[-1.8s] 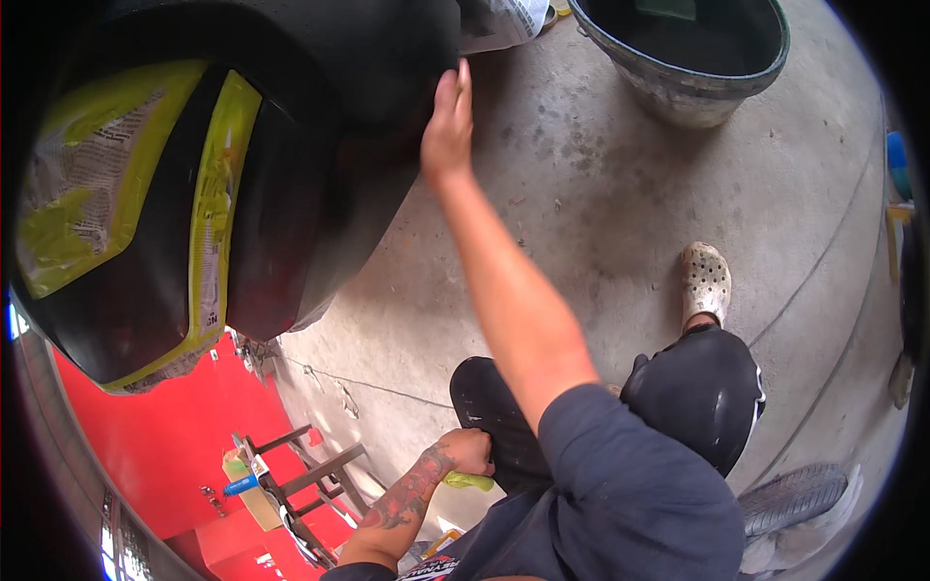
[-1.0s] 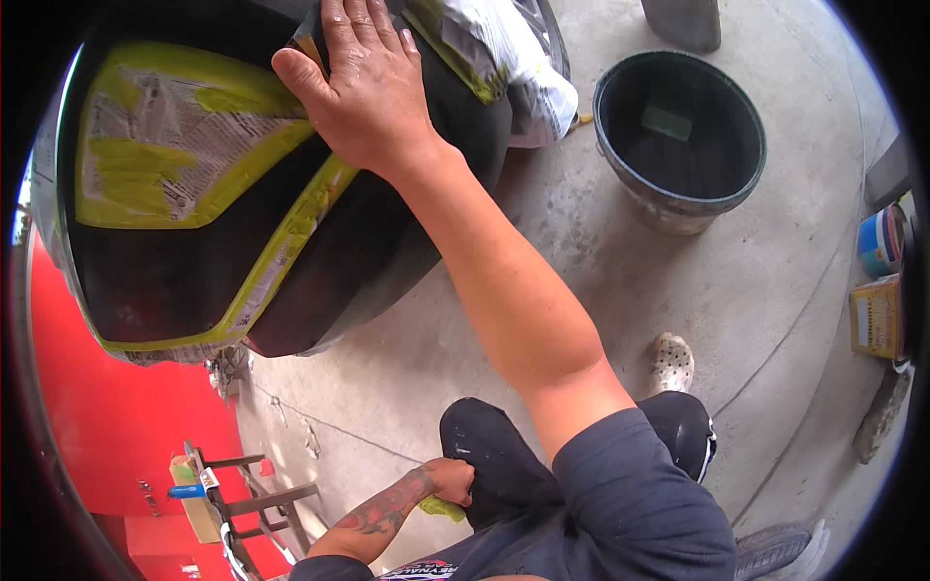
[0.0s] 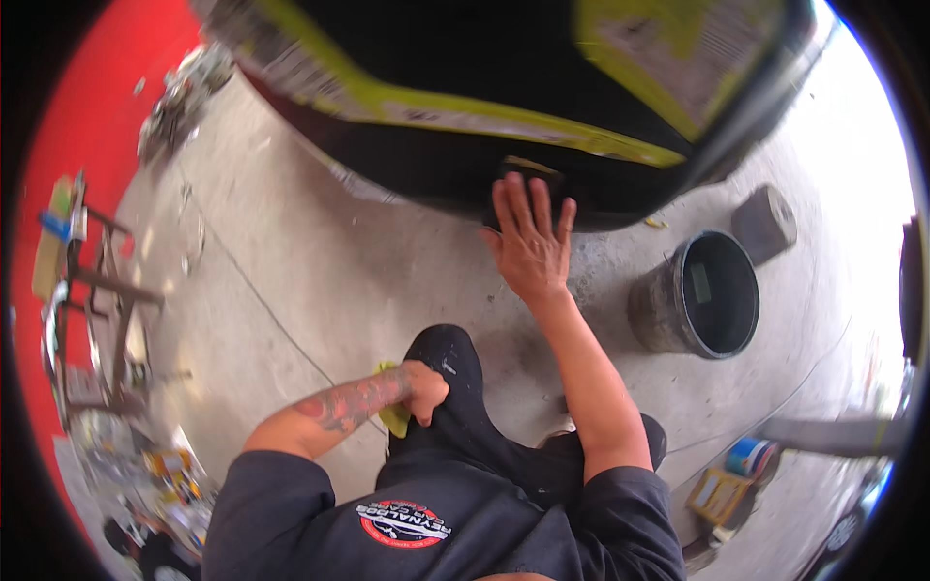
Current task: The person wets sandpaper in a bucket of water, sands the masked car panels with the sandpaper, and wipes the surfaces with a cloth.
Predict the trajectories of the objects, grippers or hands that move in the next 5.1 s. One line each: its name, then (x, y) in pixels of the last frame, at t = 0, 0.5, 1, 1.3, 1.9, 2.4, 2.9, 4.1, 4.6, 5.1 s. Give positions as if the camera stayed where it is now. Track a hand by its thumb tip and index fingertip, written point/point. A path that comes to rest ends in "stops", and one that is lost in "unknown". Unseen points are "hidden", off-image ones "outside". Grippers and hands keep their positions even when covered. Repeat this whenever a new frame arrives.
dark sandpaper with yellow backing pad: (529, 183) (473, 208) (487, 220) (597, 218) (544, 218) (681, 212) (737, 279) (762, 310) (778, 346) hidden
yellow-green cloth: (394, 413) (413, 414) (411, 422) (400, 426) (371, 425) (370, 396) (777, 27) (598, 197) (452, 215) (561, 185)
left hand: (421, 418)/(419, 401) (448, 418)/(444, 400) (452, 420)/(442, 405) (440, 419)/(423, 411) (375, 372)/(376, 386) (374, 376)/(368, 354) unknown
right hand: (504, 227)/(527, 180) (514, 234)/(473, 209) (521, 244)/(489, 218) (558, 225)/(592, 199) (587, 220)/(566, 185) (698, 225)/(692, 211) (740, 303)/(740, 284) (768, 332)/(762, 312) (790, 369)/(793, 356) (779, 366)/(789, 346)

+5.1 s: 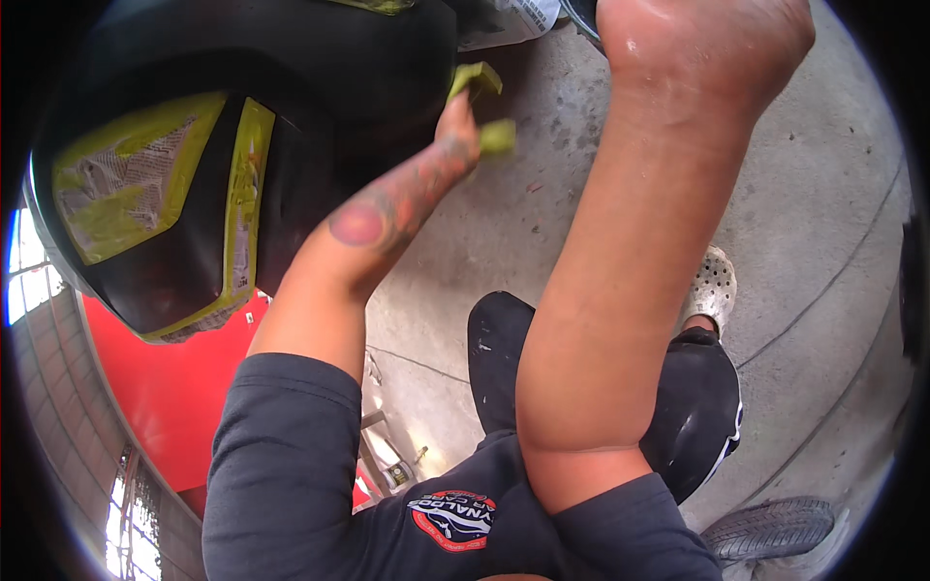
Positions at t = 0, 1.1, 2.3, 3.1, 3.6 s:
yellow-green cloth: (482, 105) (364, 269) (524, 84) outside (446, 175)
left hand: (454, 82)/(468, 80) (382, 264)/(341, 255) (526, 125)/(519, 98) outside (440, 174)/(423, 176)

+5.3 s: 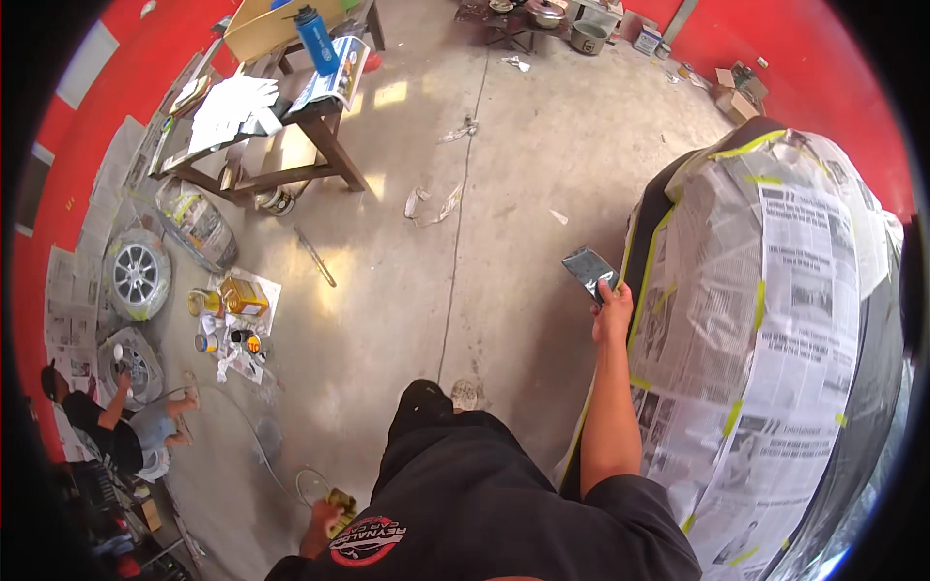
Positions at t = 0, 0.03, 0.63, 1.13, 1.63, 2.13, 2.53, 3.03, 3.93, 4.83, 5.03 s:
dark sandpaper with yellow backing pad: (590, 270) (596, 266) (615, 136) (624, 60) hidden hidden hidden hidden hidden hidden hidden
yellow-green cloth: (340, 507) (340, 506) (415, 138) (548, 140) (564, 140) (568, 142) (561, 138) (567, 146) stops
left hand: (343, 495)/(334, 493) (345, 502)/(337, 501) (408, 153)/(407, 147) (532, 126)/(537, 135) (561, 137)/(557, 140) (565, 138)/(561, 142) (557, 132)/(554, 136) (561, 138)/(557, 142) stops
right hand: (601, 284)/(609, 281) (606, 273)/(615, 271) (619, 137)/(622, 135) (635, 52)/(623, 53) (675, 181)/(677, 181) (678, 206)/(679, 201) (679, 194)/(685, 194) (689, 186)/(698, 189) (692, 200)/(699, 209) (658, 217)/(659, 218) (655, 221)/(655, 223)

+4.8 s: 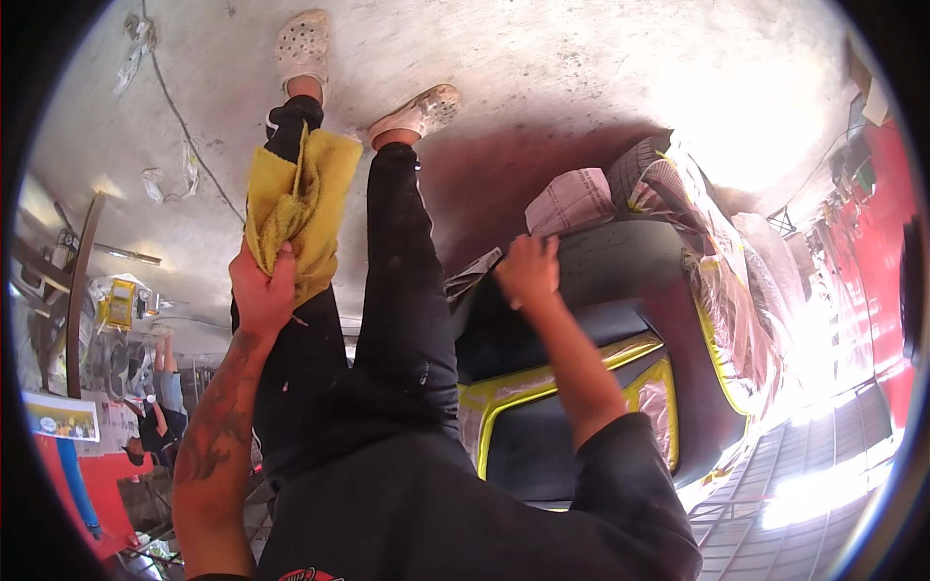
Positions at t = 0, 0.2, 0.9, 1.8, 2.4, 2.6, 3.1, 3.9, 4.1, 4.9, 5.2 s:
dark sandpaper with yellow backing pad: hidden hidden hidden (445, 330) (629, 298) (455, 341) (632, 295) (469, 325) (439, 330) (576, 312) (474, 305)
yellow-green cloth: (301, 208) (296, 210) (274, 210) (254, 245) (261, 243) (275, 251) (270, 243) (271, 250) (280, 253) stops
left hand: (281, 240)/(276, 213) (276, 239)/(270, 212) (252, 225)/(249, 202) (240, 259)/(239, 236) (250, 256)/(250, 230) (263, 262)/(265, 235) (257, 257)/(258, 229) (263, 261)/(260, 232) (271, 266)/(269, 236) stops
right hand: (505, 267)/(518, 242) (480, 302)/(495, 267) (476, 312)/(488, 284) (420, 322)/(451, 315) (589, 270)/(626, 274) (426, 338)/(451, 324) (582, 265)/(623, 262) (495, 273)/(522, 249) (433, 340)/(442, 315) (523, 286)/(564, 282) (444, 318)/(468, 292)

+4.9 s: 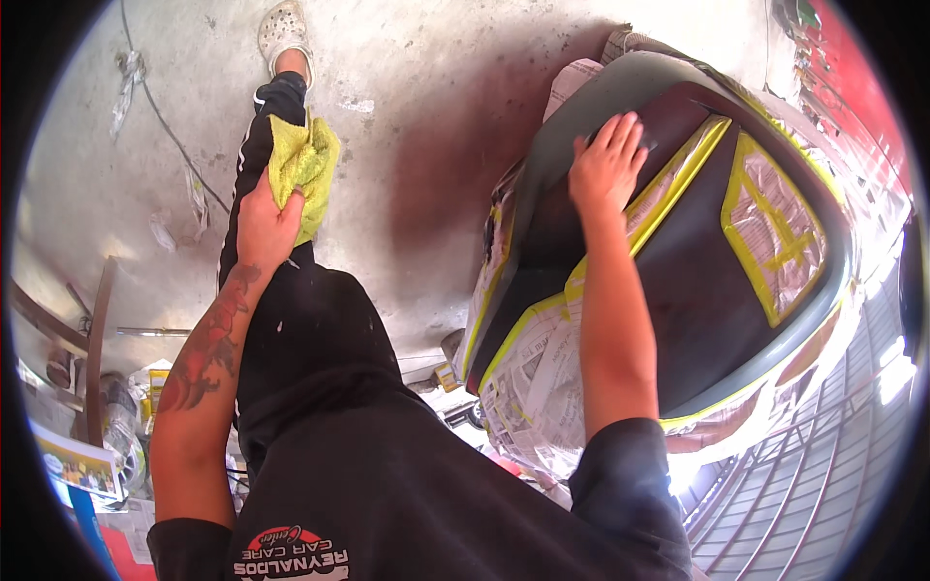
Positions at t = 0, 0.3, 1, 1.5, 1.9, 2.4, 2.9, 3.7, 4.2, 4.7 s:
dark sandpaper with yellow backing pad: (636, 142) (534, 203) (613, 143) (664, 106) (712, 118) hidden hidden hidden hidden (661, 82)
yellow-green cloth: (304, 168) (311, 151) (270, 68) (286, 50) (334, 45) (318, 50) (322, 47) (324, 47) (316, 52) (314, 55)
left hand: (294, 185)/(289, 156) (297, 173)/(291, 144) (252, 85)/(254, 69) (265, 62)/(266, 56) (311, 56)/(303, 46) (304, 59)/(297, 52) (304, 58)/(299, 54) (303, 61)/(295, 56) (300, 66)/(290, 64) (303, 69)/(294, 65)
right hand: (573, 143)/(608, 119) (509, 233)/(522, 191) (592, 108)/(608, 80) (633, 110)/(656, 87) (671, 113)/(692, 101) (681, 129)/(704, 107) (672, 112)/(697, 99) (632, 72)/(650, 75) (628, 76)/(647, 77) (652, 79)/(660, 73)

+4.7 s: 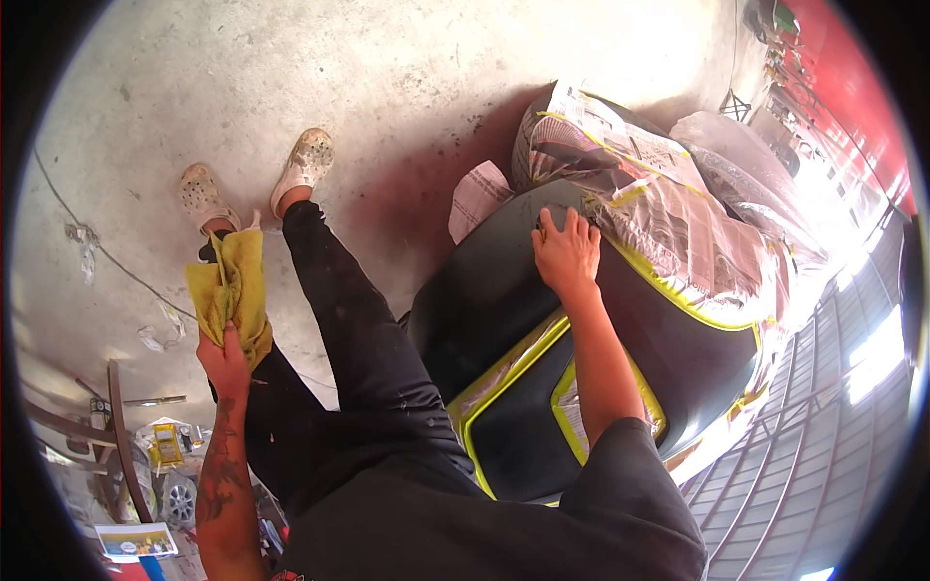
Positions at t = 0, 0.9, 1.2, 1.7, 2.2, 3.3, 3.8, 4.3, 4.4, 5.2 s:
dark sandpaper with yellow backing pad: (554, 221) (541, 247) (572, 283) (578, 309) (575, 305) hidden hidden hidden hidden hidden
yellow-green cloth: (230, 292) (375, 231) (494, 254) (553, 240) (552, 230) (495, 85) (502, 85) (503, 76) stops
left hand: (227, 318)/(219, 301) (384, 247)/(377, 230) (530, 240)/(536, 213) (577, 212)/(579, 214) (571, 198)/(583, 204) (518, 47)/(509, 47) (520, 46)/(514, 50) (519, 36)/(512, 42) (518, 33)/(511, 39) (512, 31)/(506, 39)
right hand: (541, 223)/(556, 207) (534, 269)/(543, 242) (560, 318)/(572, 275) (558, 343)/(564, 297) (558, 335)/(564, 291) (590, 207)/(587, 188) (584, 211)/(589, 197) (589, 208)/(591, 198) (593, 208)/(592, 197) (585, 210)/(590, 196)

